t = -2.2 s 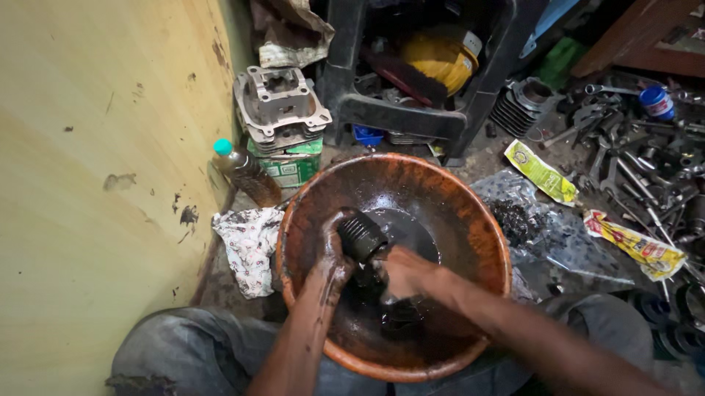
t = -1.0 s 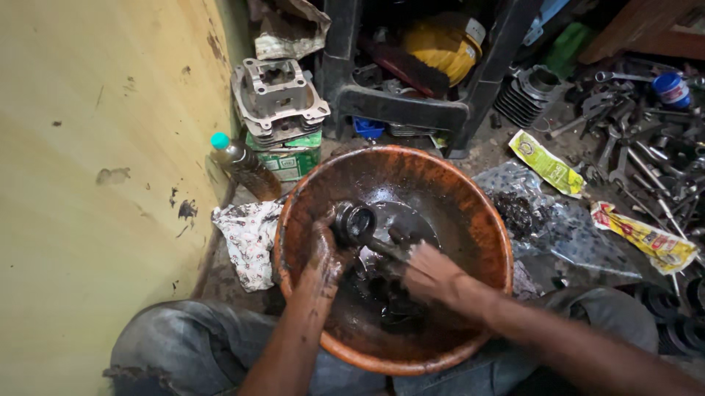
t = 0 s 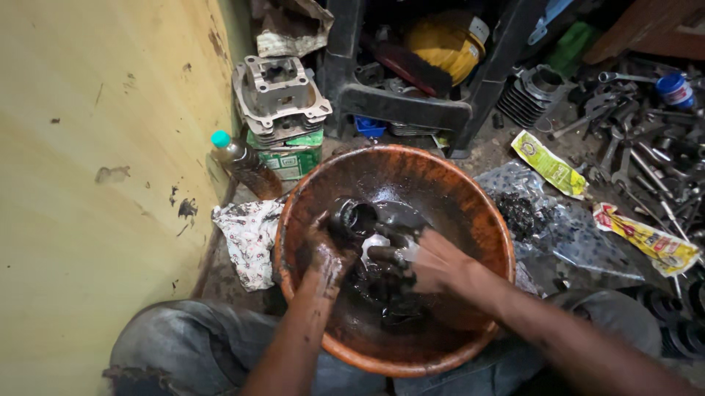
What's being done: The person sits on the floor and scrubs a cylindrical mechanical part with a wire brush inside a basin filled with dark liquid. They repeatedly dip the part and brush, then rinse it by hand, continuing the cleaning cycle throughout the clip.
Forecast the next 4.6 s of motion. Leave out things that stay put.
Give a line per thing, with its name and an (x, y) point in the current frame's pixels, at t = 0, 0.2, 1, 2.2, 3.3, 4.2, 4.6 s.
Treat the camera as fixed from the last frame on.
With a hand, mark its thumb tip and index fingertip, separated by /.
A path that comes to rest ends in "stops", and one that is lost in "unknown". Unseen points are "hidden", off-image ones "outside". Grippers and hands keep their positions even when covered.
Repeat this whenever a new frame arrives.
small dark wire brush: (393, 238) (387, 242) (373, 253) (439, 239) (416, 253) (390, 254) (370, 280)
right hand: (394, 284)/(366, 251) (406, 272)/(393, 262) (368, 263)/(369, 259) (445, 216)/(432, 210) (412, 265)/(407, 244) (403, 271)/(386, 254) (376, 320)/(369, 300)

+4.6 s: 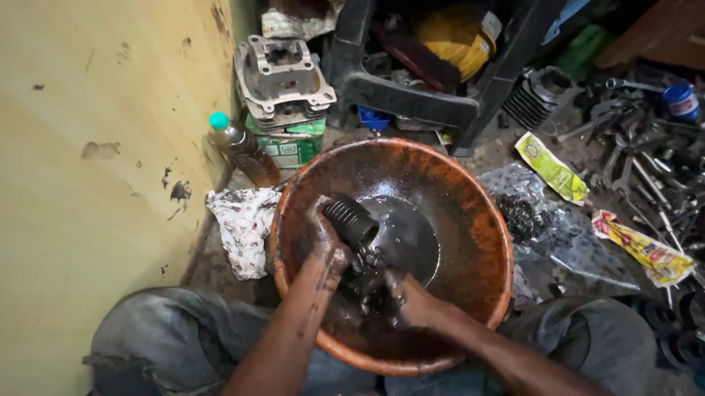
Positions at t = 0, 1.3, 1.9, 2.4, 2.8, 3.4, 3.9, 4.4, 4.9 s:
black ribbed cylindrical part: (350, 221) (348, 219) (357, 225) (359, 226) hidden hidden hidden hidden (364, 224)
small dark wire brush: (372, 275) (405, 264) (382, 246) (368, 275) (376, 251) (378, 255) (405, 249) (389, 223) (378, 254)
right hand: (377, 315)/(370, 295) (402, 288)/(393, 258) (389, 257)/(391, 254) (370, 257)/(356, 277) (404, 257)/(396, 255) (400, 291)/(394, 283) (394, 280)/(376, 266) (410, 251)/(400, 244) (384, 292)/(384, 273)

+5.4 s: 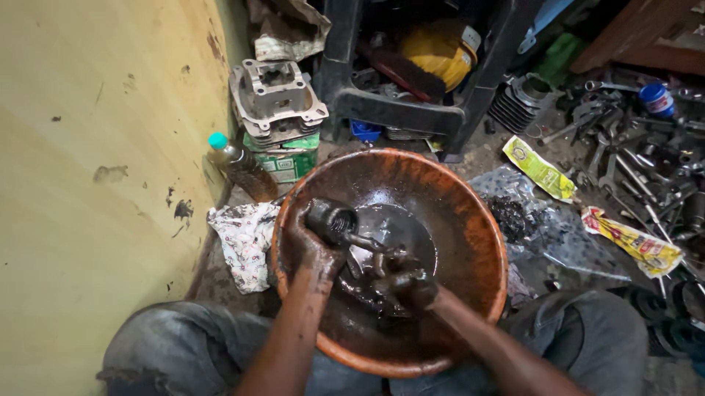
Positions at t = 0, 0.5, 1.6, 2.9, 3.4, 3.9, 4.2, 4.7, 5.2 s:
black ribbed cylindrical part: (331, 221) (346, 223) (343, 227) (346, 228) (346, 231) (340, 227) (344, 229) (351, 231) (350, 231)
small dark wire brush: (372, 249) (388, 254) (385, 259) (558, 223) (509, 234) (460, 244) (431, 251) (414, 257) (416, 261)
left hand: (325, 206)/(330, 201) (329, 205)/(340, 203) (320, 205)/(332, 206) (325, 210)/(337, 206) (325, 211)/(338, 207) (326, 209)/(342, 206) (325, 205)/(344, 205) (336, 207)/(345, 210) (339, 208)/(348, 210)
right hand: (379, 286)/(388, 276) (403, 289)/(394, 275) (397, 314)/(397, 289) (559, 220)/(577, 216) (568, 241)/(574, 235) (517, 215)/(525, 199) (448, 257)/(446, 257) (424, 274)/(422, 271) (416, 268)/(419, 267)

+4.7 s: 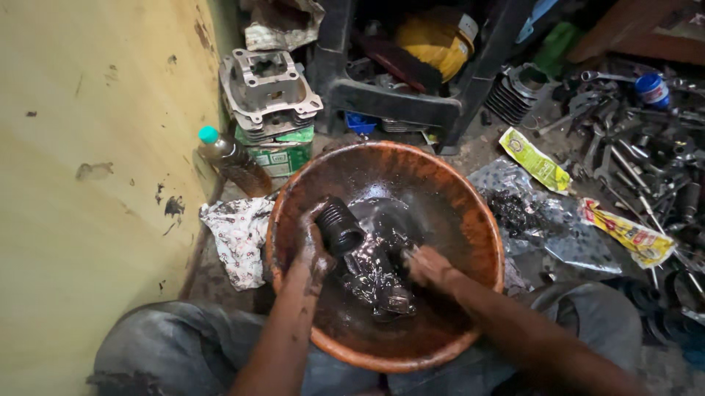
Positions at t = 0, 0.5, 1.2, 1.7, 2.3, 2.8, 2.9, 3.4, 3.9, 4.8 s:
black ribbed cylindrical part: (338, 227) (338, 227) (343, 227) (345, 229) (350, 245) (360, 245) (367, 251) (370, 255) (351, 235) (367, 248)
small dark wire brush: (404, 251) (406, 255) (404, 245) (404, 238) hidden hidden hidden (391, 243) (392, 249) (392, 238)
left hand: (323, 203)/(333, 205) (326, 204)/(335, 206) (331, 205)/(340, 203) (341, 209)/(343, 205) (349, 222)/(360, 221) (344, 220)/(360, 218) (350, 221)/(366, 221) (352, 215)/(367, 216) (328, 208)/(349, 209) (356, 223)/(363, 218)
right hand: (414, 267)/(412, 265) (407, 262)/(410, 261) (411, 259)/(412, 263) (406, 247)/(410, 242) (360, 285)/(355, 272) (370, 240)/(372, 225) (372, 231)/(370, 220) (376, 242)/(375, 216) (386, 256)/(382, 250) (381, 223)/(374, 218)

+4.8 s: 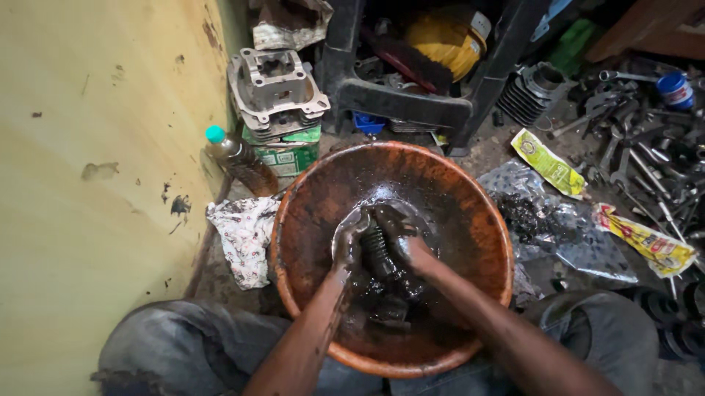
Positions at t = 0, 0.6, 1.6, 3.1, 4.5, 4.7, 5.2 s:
black ribbed cylindrical part: (377, 249) (380, 236) (377, 246) (365, 229) (372, 244) (372, 241) (378, 249)
small dark wire brush: (402, 240) (402, 233) (402, 241) (406, 265) (400, 254) stops
left hand: (366, 223)/(373, 218) (363, 224)/(372, 223) (372, 284)/(383, 235) (361, 255)/(360, 213) (377, 255)/(380, 229) (358, 241)/(363, 224) (365, 252)/(374, 230)
right hand: (391, 224)/(384, 219) (430, 216)/(420, 227) (407, 239)/(407, 222) (403, 269)/(404, 266) (401, 264)/(386, 233) (397, 253)/(391, 232) (392, 249)/(389, 245)

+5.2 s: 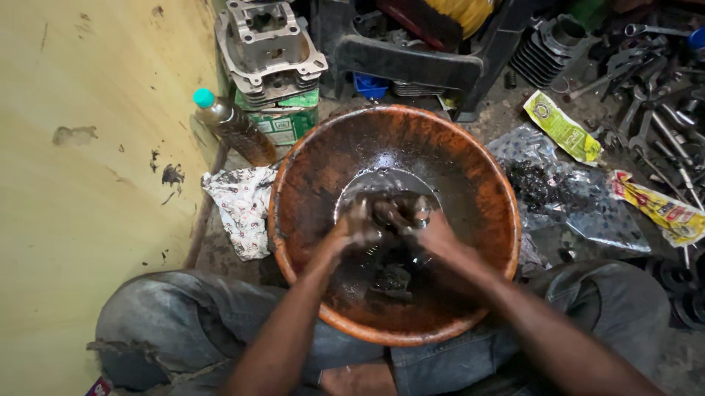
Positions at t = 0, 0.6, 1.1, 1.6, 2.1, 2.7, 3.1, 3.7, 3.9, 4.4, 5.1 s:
black ribbed cylindrical part: (377, 215) (382, 212) (372, 208) (378, 220) (372, 206) (373, 215) (374, 226) (356, 256) (359, 248) (369, 200) (358, 200)
small dark wire brush: (403, 218) (403, 204) (405, 208) (399, 224) (428, 209) (394, 221) (403, 232) (403, 213) (410, 202) (414, 237) (419, 228)
left hand: (363, 218)/(373, 196) (392, 232)/(371, 200) (362, 217)/(367, 197) (378, 231)/(361, 196) (367, 214)/(347, 192) (380, 230)/(374, 195) (362, 227)/(372, 197) (356, 238)/(365, 223) (357, 232)/(366, 219) (360, 198)/(359, 186) (333, 179)/(353, 180)
right hand: (391, 215)/(388, 210) (394, 207)/(395, 202) (395, 213)/(390, 200) (389, 208)/(387, 208) (419, 204)/(431, 198) (389, 234)/(381, 207) (411, 249)/(413, 230) (425, 222)/(428, 211) (431, 208)/(420, 198) (408, 250)/(406, 241) (419, 239)/(424, 240)

